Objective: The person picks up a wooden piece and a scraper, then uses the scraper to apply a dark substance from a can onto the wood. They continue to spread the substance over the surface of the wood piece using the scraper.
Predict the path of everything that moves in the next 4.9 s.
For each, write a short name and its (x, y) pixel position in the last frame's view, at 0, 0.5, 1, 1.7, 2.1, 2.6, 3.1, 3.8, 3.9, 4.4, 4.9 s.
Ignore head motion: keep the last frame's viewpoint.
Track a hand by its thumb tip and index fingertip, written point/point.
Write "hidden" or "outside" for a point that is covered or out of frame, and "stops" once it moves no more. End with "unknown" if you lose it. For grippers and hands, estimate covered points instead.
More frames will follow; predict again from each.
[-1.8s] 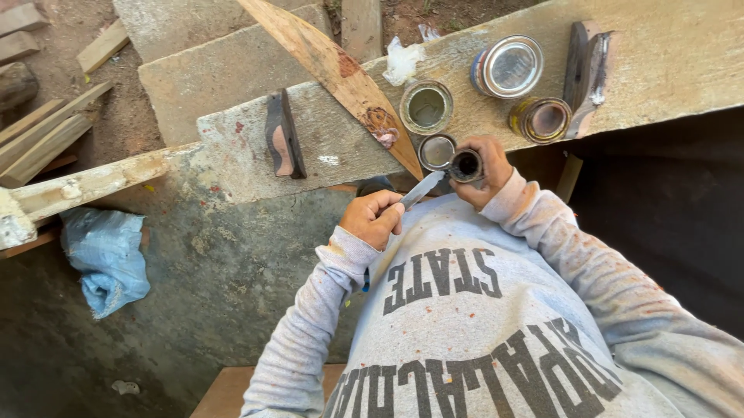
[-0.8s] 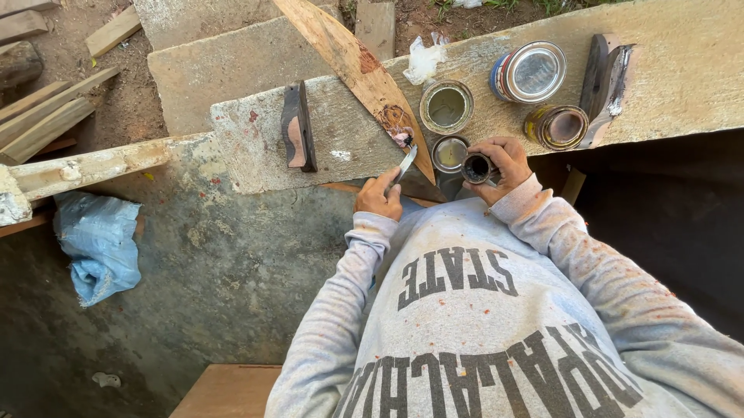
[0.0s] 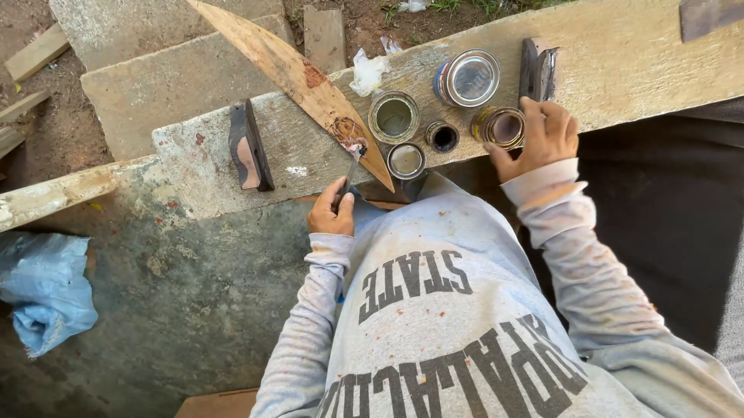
thin metal scraper blade: (348, 182) (348, 181) (346, 180) (354, 184) (355, 184) (349, 173) (364, 176) (374, 192) (368, 177) (375, 175) (364, 169)
long curved pointed wooden board: (305, 86) (305, 86) (305, 86) (305, 86) (305, 86) (305, 86) (345, 88) (360, 98) stops
small round brown jar lid: (507, 129) (502, 129) (505, 128) (469, 137) (481, 135) (493, 133) stops
left hand: (351, 197)/(346, 180) (352, 197)/(346, 179) (349, 199)/(343, 182) (355, 202)/(348, 185) (355, 203)/(348, 184) (352, 195)/(344, 175) (359, 193)/(358, 172) (364, 203)/(369, 186) (356, 198)/(365, 179) (359, 202)/(375, 175) (351, 201)/(366, 172)
right hand: (484, 143)/(514, 103) (484, 146)/(500, 120) (483, 147)/(501, 113) (440, 168)/(442, 129) (433, 154)/(432, 120) (423, 206)/(426, 184) (411, 177)/(413, 188) (410, 199)/(405, 211) stops

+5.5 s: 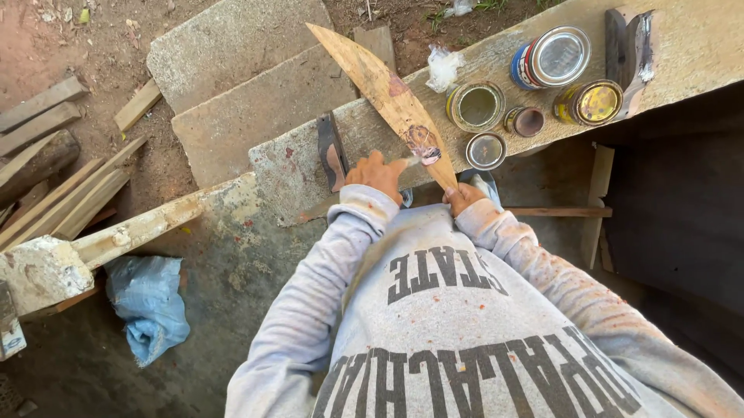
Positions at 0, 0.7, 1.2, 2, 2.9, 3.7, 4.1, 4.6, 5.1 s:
thin metal scraper blade: (407, 164) (414, 163) (415, 170) (418, 164) (422, 170) (417, 155) (426, 165) (403, 161) (414, 157)
left hand: (398, 194)/(408, 163) (404, 195)/(415, 165) (402, 199)/(411, 167) (406, 198)/(420, 165) (404, 198)/(418, 167) (400, 183)/(413, 159) (405, 195)/(421, 170) (395, 183)/(402, 166) (401, 182)/(410, 160)

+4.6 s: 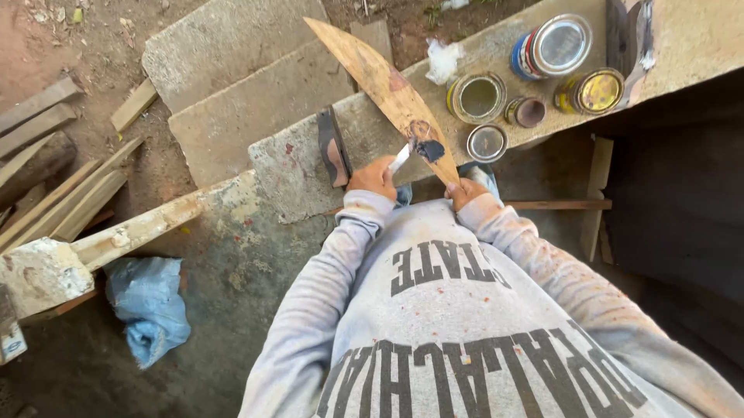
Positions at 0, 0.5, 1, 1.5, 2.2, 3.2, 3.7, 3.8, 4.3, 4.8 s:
thin metal scraper blade: (399, 159) (410, 154) (415, 174) (397, 161) (423, 166) (412, 168) (404, 161) (408, 165) (413, 176) (418, 161)
left hand: (391, 181)/(398, 164) (397, 180)/(406, 157) (397, 201)/(408, 170) (389, 176)/(396, 162) (405, 178)/(419, 165) (388, 192)/(403, 170) (393, 176)/(398, 164) (397, 180)/(403, 167) (401, 181)/(410, 171) (404, 186)/(417, 164)

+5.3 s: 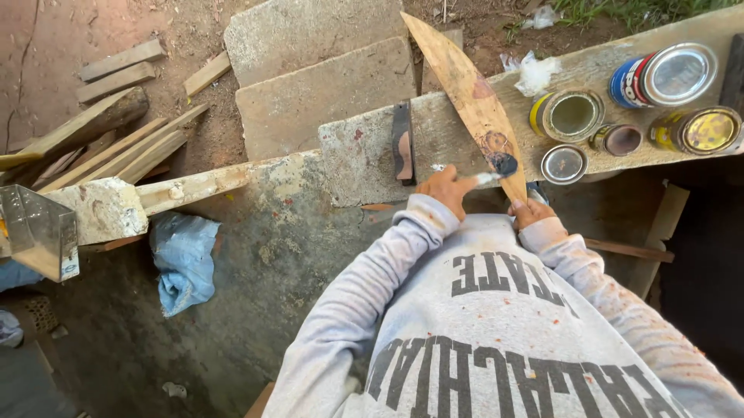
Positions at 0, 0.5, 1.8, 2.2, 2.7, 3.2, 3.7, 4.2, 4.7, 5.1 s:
thin metal scraper blade: (481, 179) (475, 169) (484, 180) (478, 161) (492, 174) (483, 168) (492, 168) (459, 175) (485, 183) (469, 165)
left hand: (457, 201)/(478, 178) (461, 181)/(471, 169) (467, 184)/(482, 175) (453, 182)/(472, 169) (469, 194)/(484, 179) (463, 187)/(476, 172) (480, 179)/(478, 184) (449, 184)/(448, 180) (469, 193)/(477, 182) (454, 189)/(467, 172)
right hand: (515, 205)/(510, 214) (514, 204)/(511, 214) (513, 204)/(509, 215) (514, 205)/(510, 215) (515, 201)/(510, 213) (523, 190)/(516, 214) (523, 190)/(517, 214) (523, 191)/(516, 214) (517, 196)/(510, 214) (516, 199)/(510, 215)

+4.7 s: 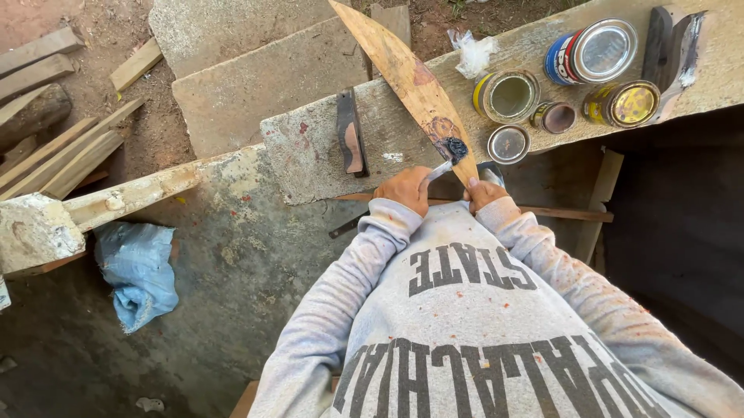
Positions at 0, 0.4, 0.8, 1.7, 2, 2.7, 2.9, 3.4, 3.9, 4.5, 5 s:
thin metal scraper blade: (437, 172) (420, 155) (428, 153) (439, 159) (442, 160) (434, 160) (437, 168) (431, 170) (435, 152) (424, 157) (431, 162)
left hand: (423, 184)/(429, 171) (407, 181)/(419, 162) (416, 182)/(426, 164) (417, 169)/(432, 163) (418, 176)/(434, 167) (417, 173)/(427, 164) (419, 174)/(430, 167) (416, 180)/(426, 170) (417, 179)/(430, 161) (407, 181)/(421, 165) (418, 182)/(430, 166)

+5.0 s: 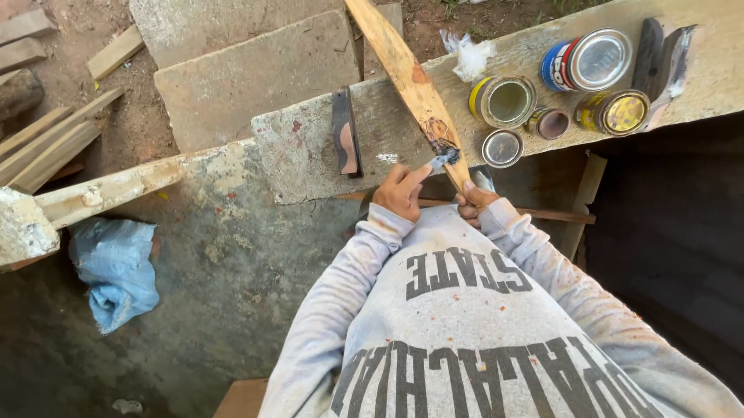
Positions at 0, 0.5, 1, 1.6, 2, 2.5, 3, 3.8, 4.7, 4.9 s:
thin metal scraper blade: (432, 166) (431, 169) (409, 188) (366, 120) (361, 152) (464, 192) (386, 183) (419, 158) (414, 173) (413, 169)
dark wooden handle with pinkish patch: (346, 134) (346, 134) (346, 134) (360, 132) (391, 158) (466, 201) (482, 201) (474, 198) (475, 186) (475, 186)
left hand: (419, 186)/(431, 169) (420, 181)/(420, 183) (405, 198)/(399, 201) (376, 161)/(356, 155) (372, 188)/(366, 174) (458, 224)/(450, 173) (381, 207)/(380, 196) (407, 179)/(410, 166) (403, 188)/(406, 179) (402, 186)/(405, 175)
right hand: (468, 179)/(464, 201) (470, 178)/(466, 201) (474, 176)/(470, 201) (484, 192)/(496, 190) (492, 205)/(506, 185) (473, 244)/(463, 189) (481, 251)/(481, 185) (472, 238)/(469, 192) (470, 225)/(478, 173) (472, 222)/(480, 174)

